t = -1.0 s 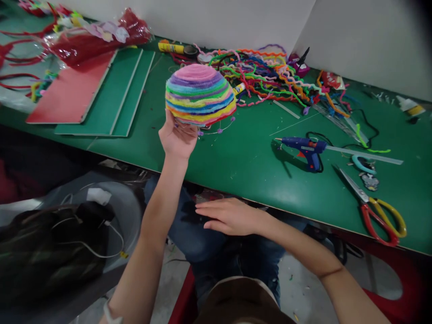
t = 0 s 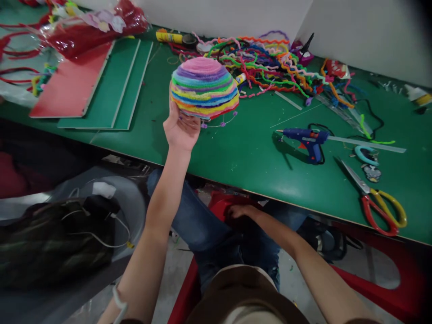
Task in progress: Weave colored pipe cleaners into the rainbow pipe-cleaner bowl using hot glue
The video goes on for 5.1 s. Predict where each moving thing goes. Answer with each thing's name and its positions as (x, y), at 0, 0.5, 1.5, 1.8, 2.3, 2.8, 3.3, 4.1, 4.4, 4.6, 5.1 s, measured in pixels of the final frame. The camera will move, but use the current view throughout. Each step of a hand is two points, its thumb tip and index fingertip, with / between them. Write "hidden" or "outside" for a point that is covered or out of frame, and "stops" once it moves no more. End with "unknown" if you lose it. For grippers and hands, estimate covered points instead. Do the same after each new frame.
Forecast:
rainbow pipe-cleaner bowl: (205, 88) (222, 102) (246, 119) (248, 119) (249, 119) (246, 117) (247, 117) (245, 116) (246, 119) (246, 128) (239, 158)
left hand: (172, 99)/(183, 94) (206, 112)/(197, 85) (238, 149)/(236, 112) (237, 150)/(237, 114) (239, 151)/(239, 115) (237, 146)/(235, 109) (236, 145)/(234, 108) (236, 144)/(233, 106) (233, 146)/(234, 112) (224, 137)/(226, 126) (225, 147)/(202, 145)

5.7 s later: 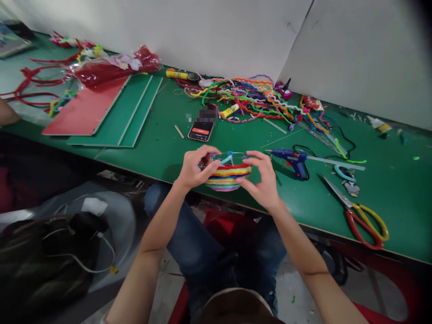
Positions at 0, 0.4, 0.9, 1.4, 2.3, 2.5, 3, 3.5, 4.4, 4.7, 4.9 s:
rainbow pipe-cleaner bowl: (226, 176) (236, 167) (241, 153) (245, 154) (246, 155) (245, 154) stops
blue hot glue gun: (292, 159) (292, 159) (317, 144) (292, 170) (295, 166) (293, 153) (290, 155) (292, 152) stops
left hand: (216, 160)/(218, 156) (229, 146)/(220, 155) (241, 139)/(228, 146) (247, 143)/(233, 151) (248, 146)/(233, 152) (247, 146)/(231, 151) (247, 149)/(231, 150) (248, 152)/(231, 151) (250, 153)/(232, 150) (250, 150)/(232, 150) (247, 149)/(232, 151)
right hand: (239, 177)/(245, 165) (291, 173)/(307, 162) (299, 149)/(295, 153) (274, 171)/(280, 172) (278, 166)/(285, 167) (281, 157)/(287, 157) (283, 169)/(293, 163) (262, 145)/(264, 130) (252, 155)/(250, 148) stops

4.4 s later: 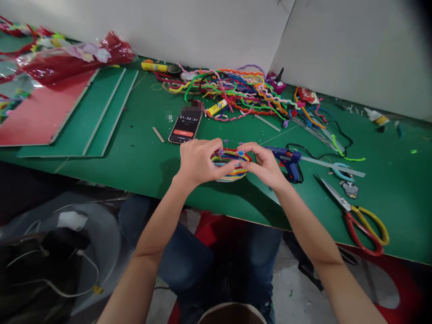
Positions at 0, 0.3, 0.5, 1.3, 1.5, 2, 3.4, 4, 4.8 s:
rainbow pipe-cleaner bowl: (229, 166) (230, 165) (229, 165) (228, 167) (228, 168) (222, 166) (227, 157) (230, 154) (229, 151)
left hand: (238, 161)/(217, 158) (237, 158)/(217, 157) (234, 155)/(217, 158) (234, 157)/(216, 158) (234, 158)/(216, 159) (228, 156)/(212, 157) (231, 160)/(226, 159) (231, 160)/(232, 161) (229, 161)/(230, 164)
right hand: (239, 163)/(237, 154) (241, 164)/(238, 155) (240, 165)/(238, 156) (240, 170)/(241, 170) (238, 172)/(240, 172) (231, 170)/(233, 171) (232, 162)/(237, 163) (232, 170)/(238, 146) (229, 169)/(237, 153)

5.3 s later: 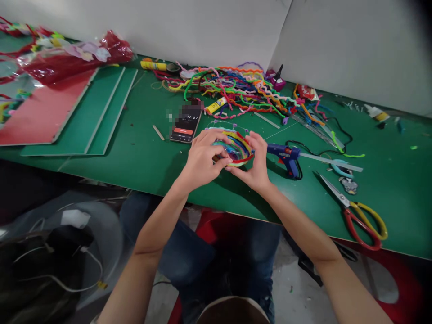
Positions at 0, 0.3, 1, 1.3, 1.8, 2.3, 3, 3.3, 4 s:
rainbow pipe-cleaner bowl: (229, 148) (234, 151) (232, 142) (229, 145) (231, 147) (238, 131) (239, 131) (240, 135) (245, 134)
left hand: (230, 157)/(226, 162) (219, 147)/(212, 149) (205, 131)/(204, 137) (202, 127)/(207, 129) (200, 129)/(205, 129) (215, 131)/(221, 134) (225, 142)/(221, 137) (229, 145)/(222, 139) (227, 140)/(219, 132)
right hand: (226, 169)/(244, 138) (229, 170)/(260, 129) (238, 168)/(257, 128) (240, 165)/(250, 130) (244, 170)/(240, 136) (261, 142)/(241, 139) (257, 140)/(254, 140) (255, 139)/(244, 142) (251, 149)/(241, 143)

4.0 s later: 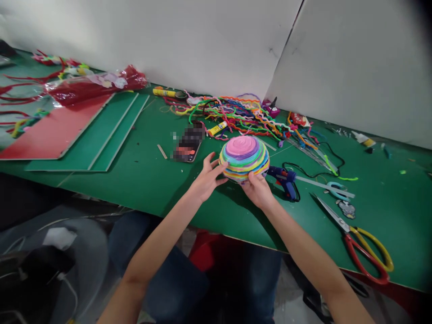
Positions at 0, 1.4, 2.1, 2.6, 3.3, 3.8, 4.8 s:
rainbow pipe-cleaner bowl: (244, 157) (220, 185) (225, 176) (227, 183) (237, 169) (238, 170) (230, 171)
left hand: (227, 162)/(219, 154) (225, 188)/(228, 155) (227, 185)/(228, 146) (224, 215)/(236, 165) (248, 194)/(247, 166) (248, 192)/(246, 170) (228, 180)/(229, 179)
right hand: (249, 172)/(240, 166) (225, 200)/(214, 193) (230, 189)/(221, 182) (234, 185)/(224, 176) (243, 180)/(244, 174) (244, 177)/(245, 177) (235, 189)/(239, 184)

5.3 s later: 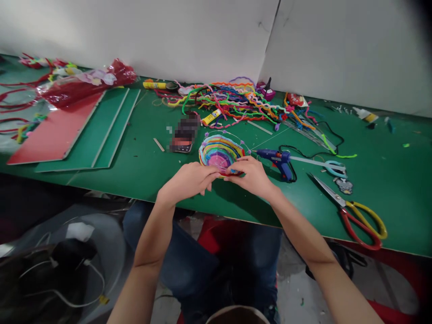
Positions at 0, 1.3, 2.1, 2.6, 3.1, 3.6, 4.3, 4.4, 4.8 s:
green pipe cleaner: (192, 95) (192, 95) (192, 95) (192, 95) (192, 95) (192, 95) (206, 90) (205, 87) (210, 80)
left hand: (218, 175)/(217, 182) (222, 170)/(221, 172) (223, 165)/(227, 165) (222, 159)/(221, 145) (231, 164)/(231, 146) (208, 130)/(211, 127) (185, 104)/(181, 101) (183, 102)/(181, 99) (179, 93)/(181, 81)
right hand: (222, 179)/(225, 176) (225, 169)/(230, 168) (228, 167)/(233, 165) (243, 145)/(237, 151) (233, 161)/(229, 143) (223, 170)/(224, 150) stops

